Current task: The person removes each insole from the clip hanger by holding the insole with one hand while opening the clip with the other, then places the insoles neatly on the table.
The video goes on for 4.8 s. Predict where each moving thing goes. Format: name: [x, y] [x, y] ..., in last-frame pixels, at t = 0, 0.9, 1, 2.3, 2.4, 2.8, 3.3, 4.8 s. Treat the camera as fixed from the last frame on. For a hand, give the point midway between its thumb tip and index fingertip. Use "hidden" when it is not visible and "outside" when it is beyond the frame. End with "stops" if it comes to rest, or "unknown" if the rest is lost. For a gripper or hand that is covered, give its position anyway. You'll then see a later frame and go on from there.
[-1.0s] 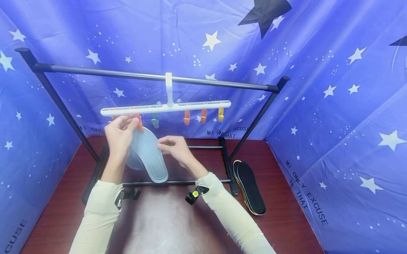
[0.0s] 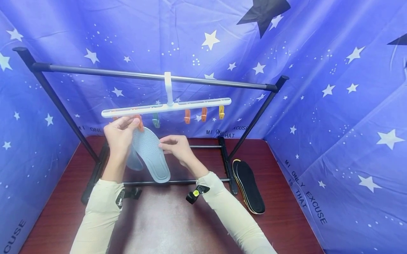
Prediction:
light blue-grey insole: [151, 153] [152, 154] [152, 154] [155, 155] [155, 155] [160, 156] [169, 157] [228, 156]
right hand: [163, 144] [165, 145] [165, 145] [168, 147] [169, 146] [173, 147] [183, 149] [243, 148]

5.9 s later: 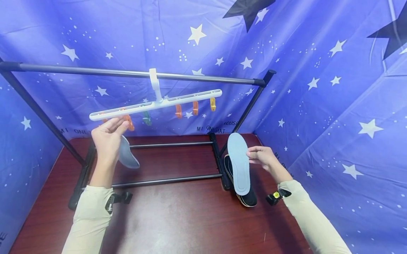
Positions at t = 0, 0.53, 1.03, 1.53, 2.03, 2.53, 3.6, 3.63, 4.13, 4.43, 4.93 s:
light blue-grey insole: [239, 164] [243, 170] [244, 174] [243, 177] [241, 180] stops
right hand: [252, 153] [253, 159] [253, 163] [253, 165] [250, 167] [250, 169] stops

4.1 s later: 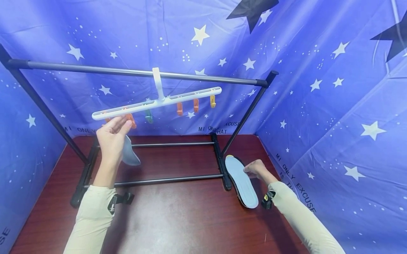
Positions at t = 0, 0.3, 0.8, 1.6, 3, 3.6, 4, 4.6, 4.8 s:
left hand: [133, 117] [134, 117] [133, 117] [133, 117] [129, 119] [94, 124] [94, 119] [109, 124] [109, 125]
right hand: [250, 172] [250, 172] [250, 172] [251, 172] [240, 159] [209, 146] [184, 139] [158, 135] [152, 137]

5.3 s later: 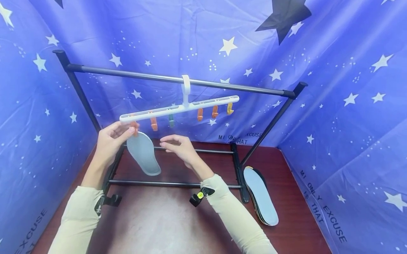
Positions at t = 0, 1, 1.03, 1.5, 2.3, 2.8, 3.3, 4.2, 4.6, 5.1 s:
right hand: [165, 143] [156, 145] [156, 145] [155, 147] stops

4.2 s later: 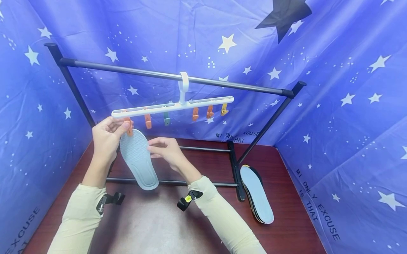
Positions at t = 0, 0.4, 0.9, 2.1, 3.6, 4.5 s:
light blue-grey insole: [139, 159] [138, 159] [139, 159] [142, 159] [146, 159] [155, 158]
right hand: [152, 147] [151, 147] [152, 147] [154, 147] [158, 148] [168, 148]

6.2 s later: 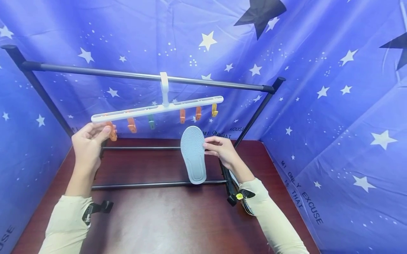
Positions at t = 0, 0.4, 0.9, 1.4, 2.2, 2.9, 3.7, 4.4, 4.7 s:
light blue-grey insole: [194, 155] [206, 153] [223, 154] [236, 160] [245, 171] [247, 181] [246, 184] stops
right hand: [208, 144] [221, 143] [238, 143] [248, 148] [254, 157] [255, 165] [254, 169] [254, 172] [254, 173]

